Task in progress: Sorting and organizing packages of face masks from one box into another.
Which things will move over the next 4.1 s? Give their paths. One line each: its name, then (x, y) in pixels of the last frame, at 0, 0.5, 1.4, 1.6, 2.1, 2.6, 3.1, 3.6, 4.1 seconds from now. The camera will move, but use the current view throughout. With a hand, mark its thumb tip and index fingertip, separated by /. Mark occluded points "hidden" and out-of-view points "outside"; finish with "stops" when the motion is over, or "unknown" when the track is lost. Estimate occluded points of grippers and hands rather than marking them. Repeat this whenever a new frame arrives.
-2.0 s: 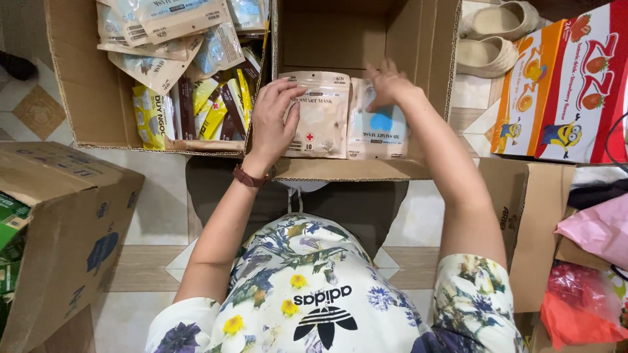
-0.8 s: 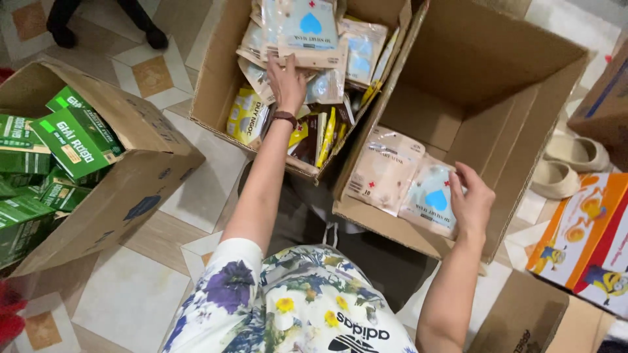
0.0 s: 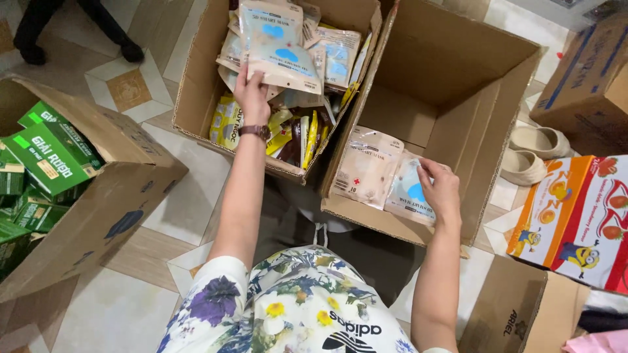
beige mask pack with blue heart: (285, 61) (336, 121) (452, 177) (449, 181) (414, 177) (410, 185) (417, 184) stops
beige mask pack with blue heart: (270, 24) (270, 24) (270, 24) (270, 24) (270, 24) (270, 24) (270, 24) (271, 26) (279, 40)
left hand: (259, 70)/(243, 63) (296, 99)/(287, 75) (425, 156)/(418, 110) (418, 168)/(419, 152) (396, 164)/(391, 155) (394, 179)/(382, 172) (398, 124)/(394, 122) (277, 55)/(280, 61) (273, 60)/(273, 56)
right hand: (420, 167)/(423, 158) (448, 162)/(450, 153) (475, 186)/(477, 193) (480, 189)/(480, 186) (494, 206)/(499, 199) (486, 208)/(489, 201) (465, 206)/(467, 197) (399, 182)/(400, 175) (398, 185)/(401, 176)

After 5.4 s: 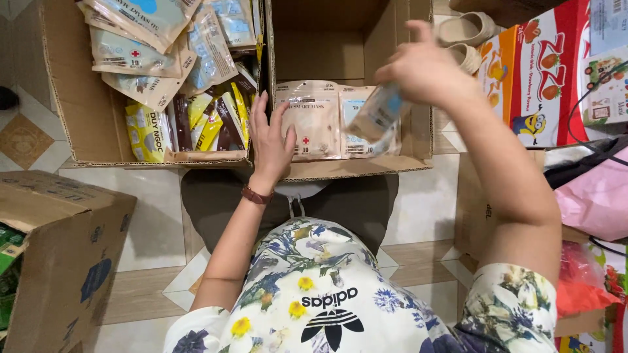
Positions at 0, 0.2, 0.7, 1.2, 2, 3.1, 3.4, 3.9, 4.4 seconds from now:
beige mask pack with blue heart: (145, 14) (145, 14) (145, 14) (145, 14) (145, 14) (161, 12) (159, 12) (198, 33) (336, 130)
left hand: (290, 125)/(285, 104) (289, 125)/(286, 104) (287, 124)/(286, 103) (285, 125)/(284, 104) (231, 71)/(223, 56) (191, 52)/(190, 58) (162, 34)/(165, 45) (180, 80)/(168, 85) (302, 132)/(291, 123)
right hand: (405, 85)/(379, 83) (358, 107)/(363, 111) (353, 109)/(355, 108) (350, 104)/(332, 99) (322, 135)/(327, 92) (336, 114)/(335, 103) (337, 115)/(335, 104) (403, 105)/(406, 94) (378, 118)/(387, 83)

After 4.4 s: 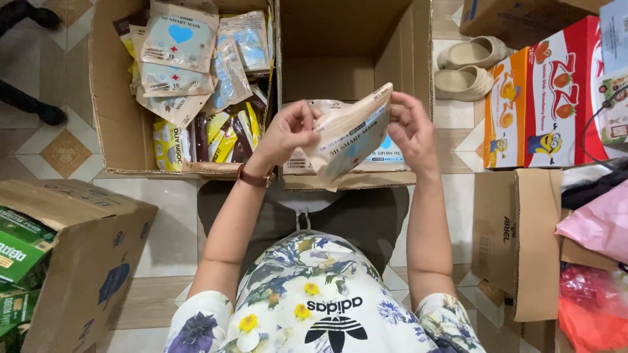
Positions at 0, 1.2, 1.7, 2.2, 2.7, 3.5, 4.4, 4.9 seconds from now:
beige mask pack with blue heart: (349, 135) (370, 128) (372, 130) (367, 137) (367, 137) (367, 137) (367, 137) hidden
beige mask pack with blue heart: (180, 37) (180, 37) (180, 37) (180, 37) (174, 30) (164, 47) (340, 98) (373, 119)
left hand: (317, 138)/(306, 129) (344, 121)/(354, 95) (349, 134)/(349, 103) (339, 90)/(335, 84) (197, 58)/(191, 51) (177, 60)/(166, 61) (305, 89)/(311, 82) (350, 95)/(358, 88)
right hand: (390, 125)/(399, 92) (427, 104)/(443, 82) (418, 108)/(419, 98) (346, 110)/(342, 100) (358, 106)/(358, 96) (376, 104)/(375, 96) (384, 113)/(408, 70) (386, 147)/(398, 121)

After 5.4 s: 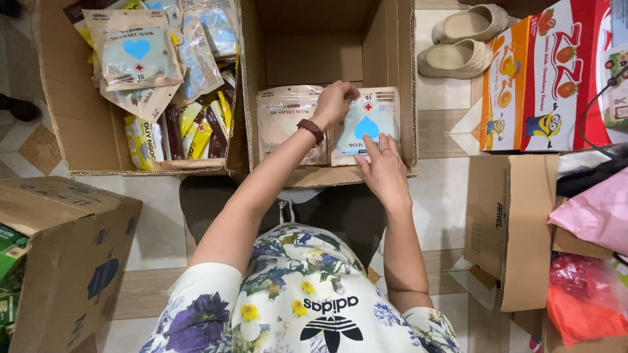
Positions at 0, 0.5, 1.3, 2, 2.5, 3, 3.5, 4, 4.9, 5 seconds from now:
beige mask pack with blue heart: (365, 126) (355, 141) (355, 141) (355, 141) (355, 141) (355, 141) (355, 141) hidden hidden hidden
beige mask pack with blue heart: (137, 51) (137, 51) (138, 69) (147, 71) (184, 65) (316, 99) (339, 100) (358, 123) (366, 125) (366, 125)
left hand: (349, 99)/(355, 95) (346, 96)/(348, 81) (154, 94)/(142, 90) (149, 79)/(139, 84) (152, 88)/(133, 79) (276, 125)/(238, 97) (318, 114)/(312, 100) (344, 136)/(331, 123) (328, 126)/(316, 94) (273, 86)/(272, 76)
right hand: (357, 157)/(366, 134) (351, 167)/(361, 143) (311, 143)/(308, 134) (314, 139)/(313, 132) (318, 137)/(315, 125) (347, 120)/(348, 104) (411, 113)/(418, 99) (436, 139)/(436, 131) (347, 134)/(345, 126) (334, 135)/(332, 128)

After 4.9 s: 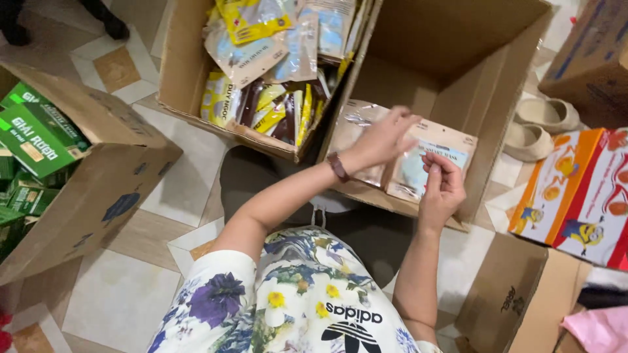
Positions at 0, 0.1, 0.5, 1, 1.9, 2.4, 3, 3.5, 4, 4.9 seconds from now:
beige mask pack with blue heart: (247, 56) (247, 56) (247, 56) (237, 43) (354, 109) (362, 149) (422, 156) (438, 133) (437, 159) (443, 158)
left hand: (412, 149)/(414, 118) (387, 95)/(390, 86) (314, 59)/(313, 48) (264, 54)/(262, 41) (298, 106)/(312, 99) (334, 137)/(340, 129) (388, 134)/(395, 110) (406, 122)/(405, 120) (413, 159)/(405, 149) (409, 146)/(417, 123)
right hand: (436, 164)/(436, 157) (422, 161)/(421, 154) (404, 160)/(402, 152) (404, 159)/(402, 152) (390, 128)/(381, 122) (397, 141)/(390, 148) (457, 127)/(459, 123) (530, 156)/(533, 151) (514, 171)/(516, 165) (453, 150)/(451, 143)

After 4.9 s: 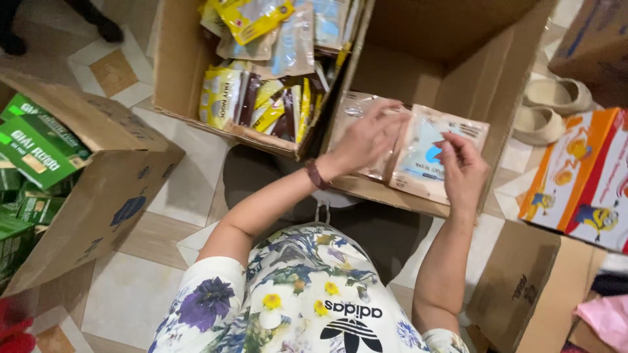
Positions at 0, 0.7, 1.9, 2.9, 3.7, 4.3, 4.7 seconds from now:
beige mask pack with blue heart: (292, 43) (292, 43) (292, 43) (284, 26) (269, 17) (404, 96) (427, 117)
left hand: (399, 142)/(407, 118) (265, 81)/(265, 69) (270, 94)/(278, 67) (271, 66)/(278, 48) (254, 47)/(228, 15) (352, 101)/(349, 66) (385, 130)/(398, 85)
right hand: (446, 144)/(445, 136) (360, 119)/(360, 113) (362, 116)/(363, 109) (358, 115)/(359, 108) (385, 114)/(384, 108) (462, 152)/(485, 132) (430, 156)/(482, 134)

